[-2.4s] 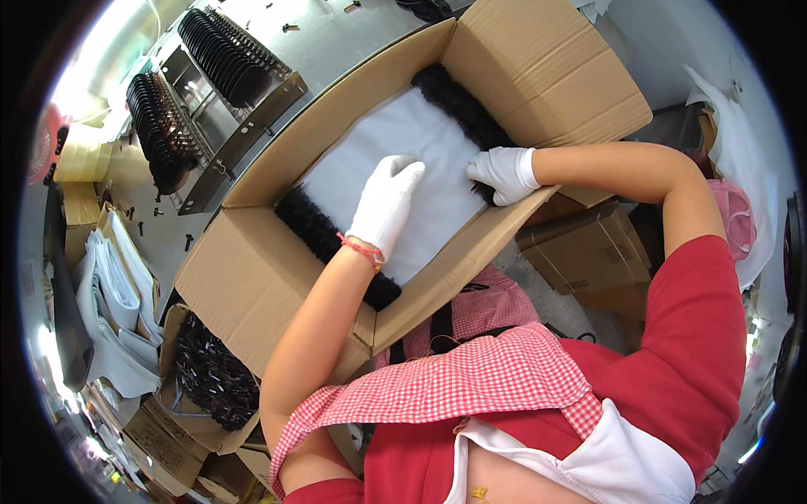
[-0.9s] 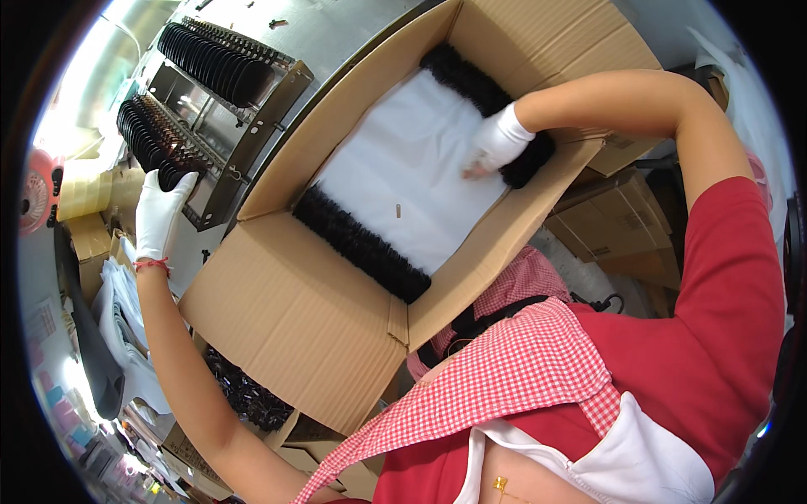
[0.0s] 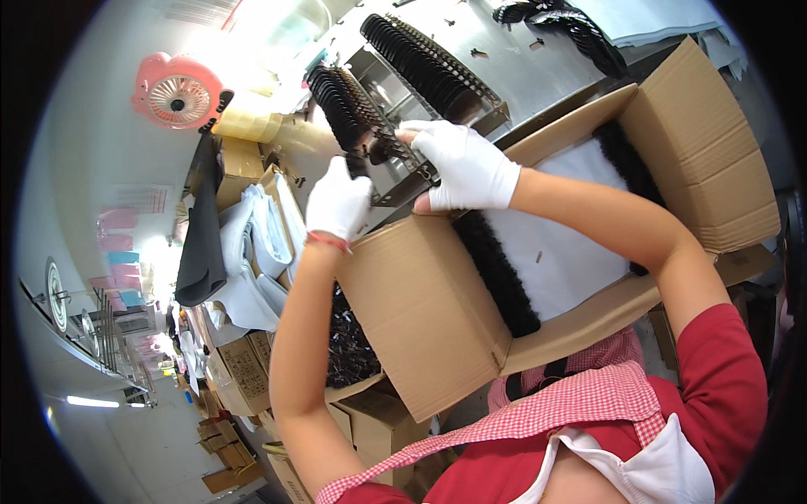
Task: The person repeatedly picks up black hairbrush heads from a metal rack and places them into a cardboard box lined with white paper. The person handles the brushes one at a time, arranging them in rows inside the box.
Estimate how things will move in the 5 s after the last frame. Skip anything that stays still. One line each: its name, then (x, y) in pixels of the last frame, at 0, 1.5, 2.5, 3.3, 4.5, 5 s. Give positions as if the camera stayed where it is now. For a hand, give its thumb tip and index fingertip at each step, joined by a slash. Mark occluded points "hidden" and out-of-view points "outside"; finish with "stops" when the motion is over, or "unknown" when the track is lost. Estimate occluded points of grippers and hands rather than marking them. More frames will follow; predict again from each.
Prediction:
stack of dark lenses: (343, 113) (407, 143) (381, 151) (412, 160) (569, 301) (563, 307)
left hand: (363, 179)/(355, 175) (376, 140)/(374, 132) (366, 142)/(378, 133) (335, 76)/(322, 68) (575, 318)/(570, 310) (556, 287)/(553, 296)
right hand: (418, 193)/(403, 134) (400, 155)/(388, 122) (375, 177)/(358, 120) (417, 174)/(391, 151) (602, 295)/(598, 285) (557, 328)/(556, 305)

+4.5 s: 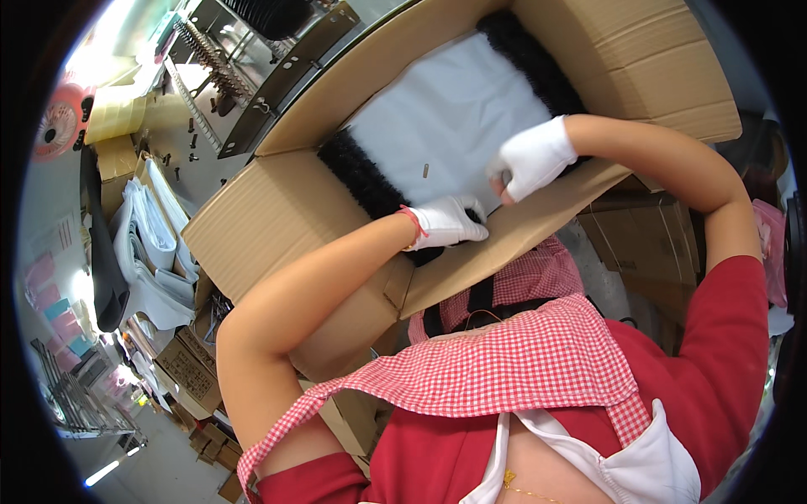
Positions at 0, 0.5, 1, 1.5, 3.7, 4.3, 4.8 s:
stack of dark lenses: (472, 217) (468, 225) (450, 226) (457, 235) stops
stack of dark lenses: (271, 13) (271, 13) (271, 13) (271, 13) (271, 13) (290, 64) (292, 56)
left hand: (486, 235)/(479, 226) (457, 203)/(459, 212) (444, 201)/(453, 214) (298, 20)/(242, 15) (179, 205)/(188, 186) (273, 4)/(234, 4) (253, 5)/(242, 8)
right hand: (513, 205)/(507, 193) (466, 249)/(463, 222) (444, 250)/(445, 222) (292, 125)/(264, 93) (164, 236)/(98, 186) (281, 68)/(274, 48) (284, 56)/(279, 29)

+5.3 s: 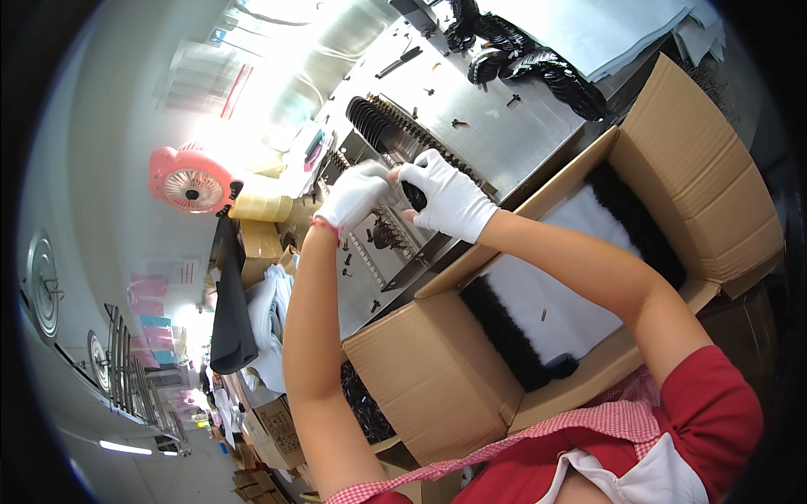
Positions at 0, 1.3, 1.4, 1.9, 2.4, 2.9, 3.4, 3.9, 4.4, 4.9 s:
stack of dark lenses: (414, 193) (397, 200) (396, 207) (402, 210) (404, 197) (459, 264) (567, 355) (568, 359) (557, 360) (557, 360)
metal rack: (397, 208) (397, 208) (397, 208) (397, 208) (397, 208) (397, 208) (397, 208) (397, 208) (349, 189) (247, 293)
left hand: (392, 189)/(390, 185) (385, 191)/(395, 190) (385, 196)/(395, 197) (360, 138)/(342, 127) (343, 147)/(333, 143) (488, 260)/(468, 223) (573, 362)/(567, 345) (570, 336)/(566, 334) (480, 276)/(464, 274) (250, 339)/(181, 340)
right hand: (409, 217)/(395, 179) (388, 225)/(378, 172) (391, 230)/(376, 181) (412, 221)/(400, 209) (399, 212)/(394, 180) (470, 289)/(433, 241) (559, 270)/(530, 260) (448, 233)/(425, 218) (395, 218)/(382, 190) (315, 241)/(346, 217)

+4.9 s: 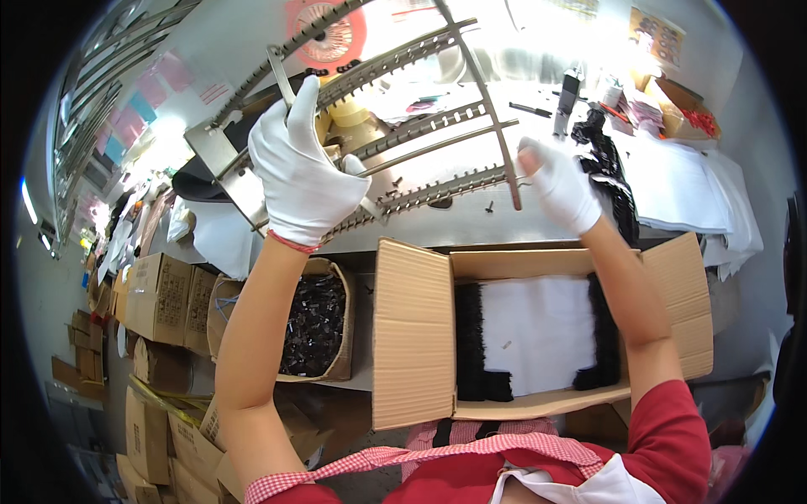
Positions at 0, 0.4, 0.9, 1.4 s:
metal rack: (366, 126) (259, 225) (269, 265) (281, 291)
thin translucent strip: hidden hidden (409, 279) (597, 209)
left hand: (341, 155)/(317, 80) (244, 248)/(229, 200) (246, 292)/(235, 248) (258, 299)/(261, 252)
right hand: (513, 146)/(509, 155) (502, 135)/(494, 143) (312, 195)/(319, 209) (591, 122)/(589, 133)

